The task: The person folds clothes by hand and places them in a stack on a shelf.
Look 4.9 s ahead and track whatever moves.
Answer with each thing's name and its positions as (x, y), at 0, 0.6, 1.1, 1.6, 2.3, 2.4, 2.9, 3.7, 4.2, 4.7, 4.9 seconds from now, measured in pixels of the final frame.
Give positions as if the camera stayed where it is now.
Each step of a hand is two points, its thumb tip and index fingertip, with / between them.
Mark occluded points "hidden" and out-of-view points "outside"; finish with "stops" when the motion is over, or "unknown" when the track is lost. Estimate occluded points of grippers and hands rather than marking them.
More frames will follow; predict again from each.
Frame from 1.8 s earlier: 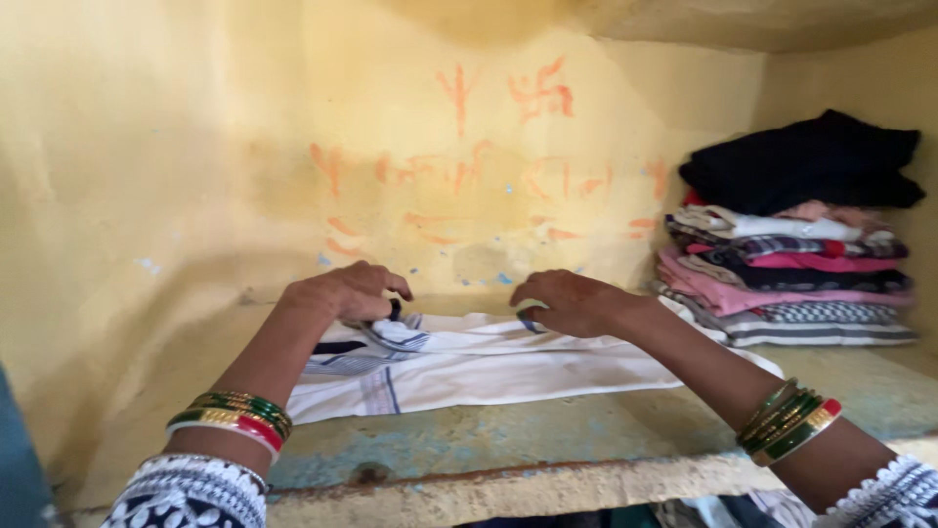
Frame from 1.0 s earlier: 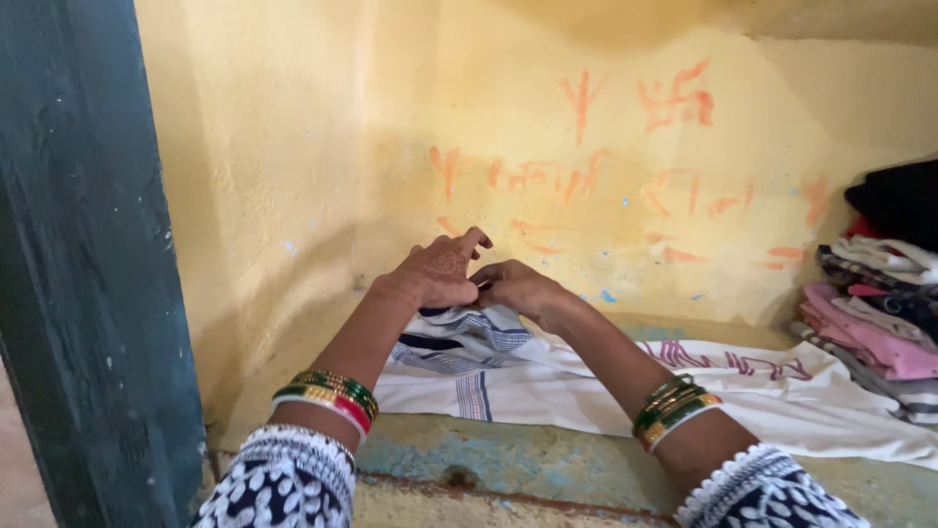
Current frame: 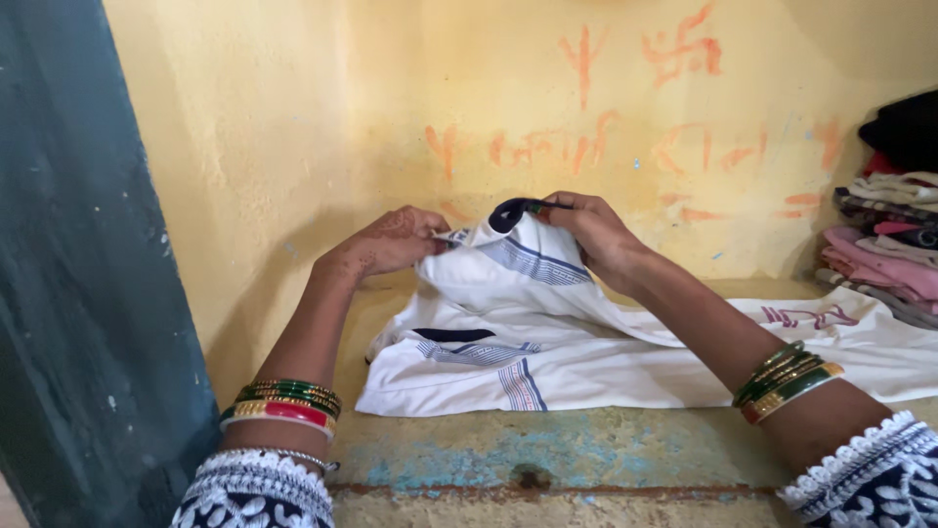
left hand: (446, 249)/(450, 240) (470, 281)/(445, 265) (429, 283)/(421, 273) (491, 317)/(488, 298) (454, 318)/(419, 319) (445, 330)/(402, 325) (426, 325)/(410, 315) (416, 249)/(432, 206) (439, 272)/(441, 235) (408, 287)/(406, 249) (413, 283)/(385, 265)
right hand: (545, 213)/(533, 218) (549, 353)/(511, 343) (543, 345)/(518, 342) (525, 284)/(516, 288) (529, 324)/(507, 325) (518, 306)/(503, 310) (511, 338)/(493, 340) (501, 282)/(496, 274) (508, 285)/(491, 264) (524, 291)/(513, 270) (518, 277)/(519, 259)

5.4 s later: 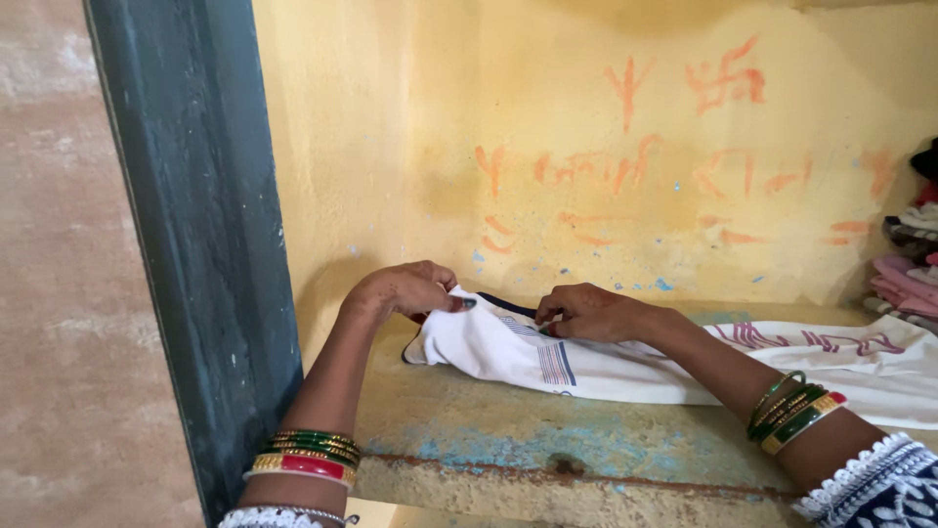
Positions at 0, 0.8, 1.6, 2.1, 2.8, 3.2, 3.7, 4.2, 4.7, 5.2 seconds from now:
white Puma T-shirt with navy trim: (645, 370) (633, 367) (666, 363) (592, 361) (601, 366) (579, 364) (593, 366) (629, 361) (603, 362) (669, 349)
left hand: (461, 312)/(453, 317) (487, 301)/(475, 291) (630, 328)/(619, 316) (710, 341)/(693, 331) (689, 290)/(675, 283) (652, 272)/(636, 277) (660, 340)/(659, 343) (631, 260)/(621, 268) (628, 323)/(603, 334) (605, 283)/(590, 305)
right hand: (552, 330)/(540, 323) (558, 307)/(549, 303) (680, 362)/(661, 340) (896, 347)/(928, 344) (812, 299)/(832, 281) (728, 313)/(733, 320) (749, 338)/(751, 339) (726, 266)/(736, 235) (694, 319)/(739, 331) (739, 288)/(752, 251)

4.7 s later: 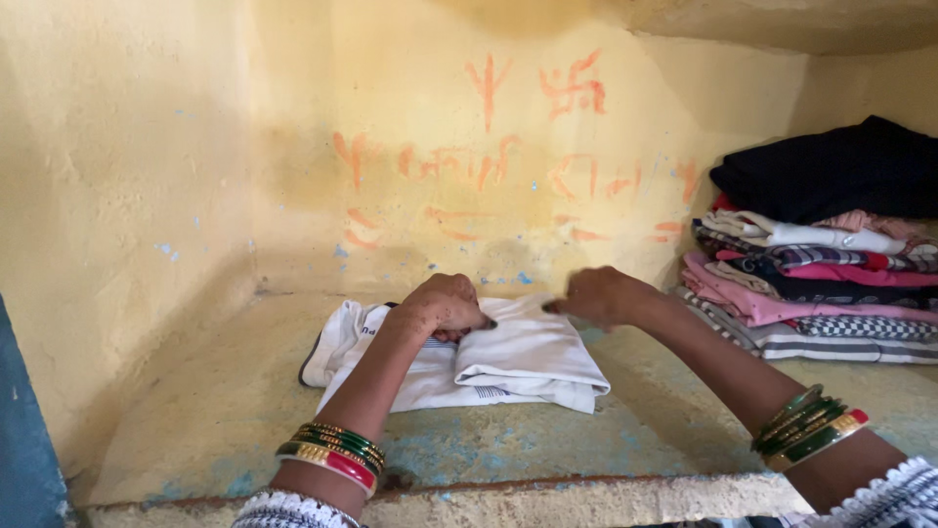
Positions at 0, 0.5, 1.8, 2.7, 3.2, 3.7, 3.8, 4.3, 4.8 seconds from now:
white Puma T-shirt with navy trim: (469, 358) (529, 342) (488, 355) (552, 348) (550, 356) (543, 347) (544, 345) (604, 274) (889, 102)
left hand: (489, 318)/(466, 331) (469, 278)/(455, 300) (456, 252)/(436, 261) (502, 245)/(494, 258) (538, 325)/(522, 317) (512, 324)/(476, 326) (513, 323)/(487, 320) (556, 237)/(522, 229) (790, 97)/(766, 80)
right hand: (553, 311)/(591, 321) (589, 281)/(602, 246) (517, 326)/(535, 321) (574, 302)/(561, 288) (559, 337)/(557, 314) (564, 342)/(603, 330) (565, 343)/(594, 303) (643, 261)/(667, 218) outside

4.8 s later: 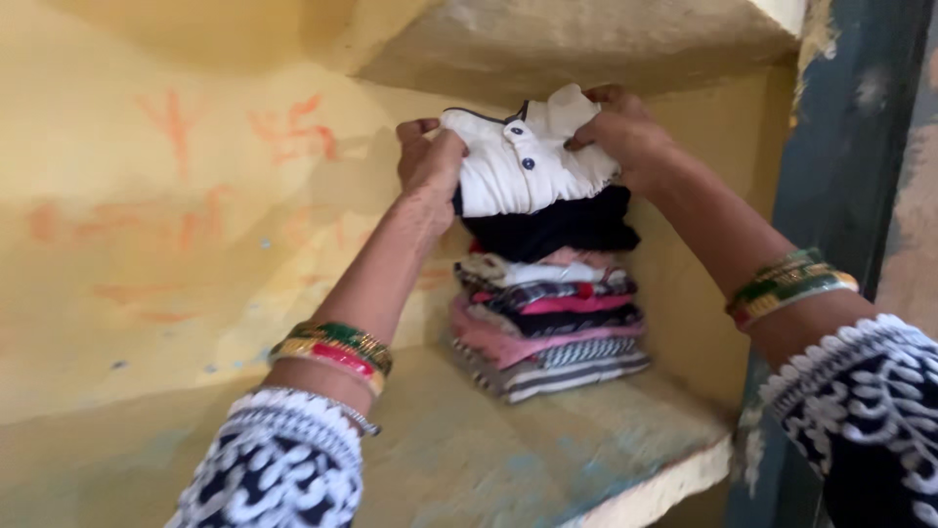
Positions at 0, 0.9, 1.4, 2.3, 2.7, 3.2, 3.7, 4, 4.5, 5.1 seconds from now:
white Puma T-shirt with navy trim: (528, 158) (551, 184) (565, 169) stops
left hand: (458, 151)/(440, 134) (531, 177)/(521, 183) (462, 196)/(446, 150) (37, 527)/outside outside outside outside outside outside outside
right hand: (575, 147)/(583, 100) (574, 178)/(568, 177) (506, 199)/(502, 173) outside/(63, 401) outside/(34, 451) outside outside outside outside outside

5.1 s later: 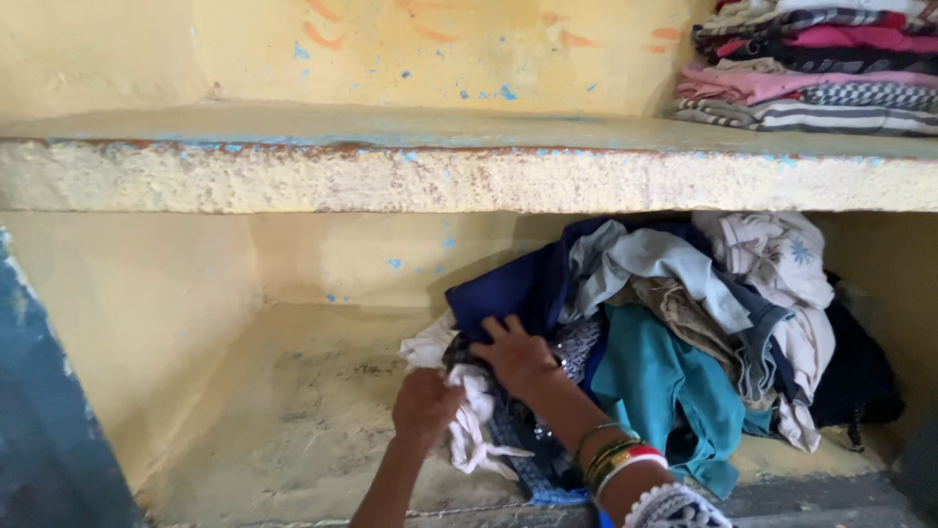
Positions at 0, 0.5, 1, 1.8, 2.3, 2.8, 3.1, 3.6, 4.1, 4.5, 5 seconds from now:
pale pink top with ties: (463, 403) (389, 341) (569, 418) outside outside outside outside outside outside outside outside
left hand: (457, 392)/(443, 388) (340, 300)/(349, 298) (538, 79)/(555, 136) outside outside outside outside outside outside outside outside
right hand: (503, 369)/(474, 354) (496, 385)/(484, 358) (607, 209)/(530, 288) outside outside outside outside outside outside outside outside

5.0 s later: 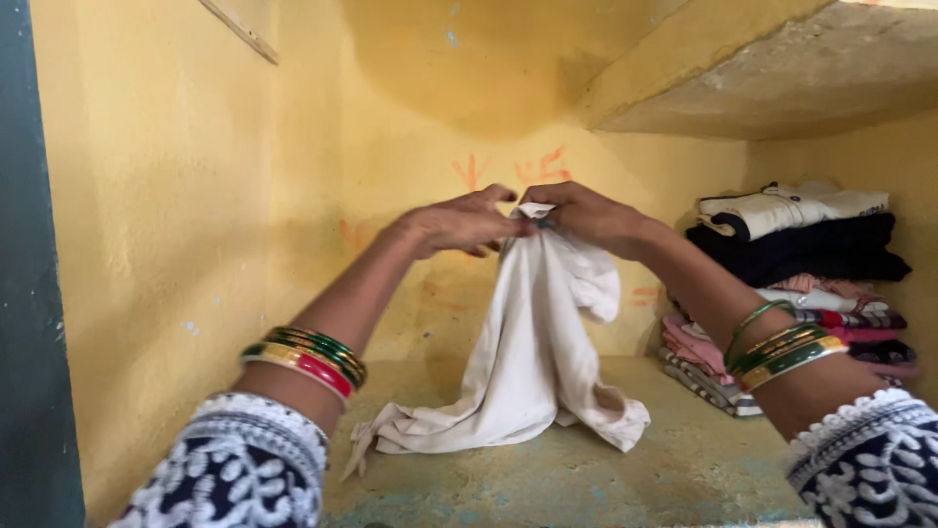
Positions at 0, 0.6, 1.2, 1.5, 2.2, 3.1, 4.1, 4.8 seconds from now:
pale pink top with ties: (528, 337) (514, 341) (527, 327) (526, 320) (456, 272) (474, 234) (534, 312) (536, 320)
left hand: (529, 227)/(508, 222) (512, 226)/(515, 224) (496, 255)/(491, 252) (548, 218)/(530, 163) (473, 101)/(463, 91) (424, 89)/(425, 94) (524, 209)/(504, 165) (432, 225)/(437, 209)
right hand: (540, 225)/(518, 226) (538, 250)/(525, 236) (565, 195)/(555, 180) (542, 201)/(549, 161) (510, 256)/(498, 223) (582, 194)/(592, 176) (550, 149)/(524, 135) (602, 182)/(589, 161)

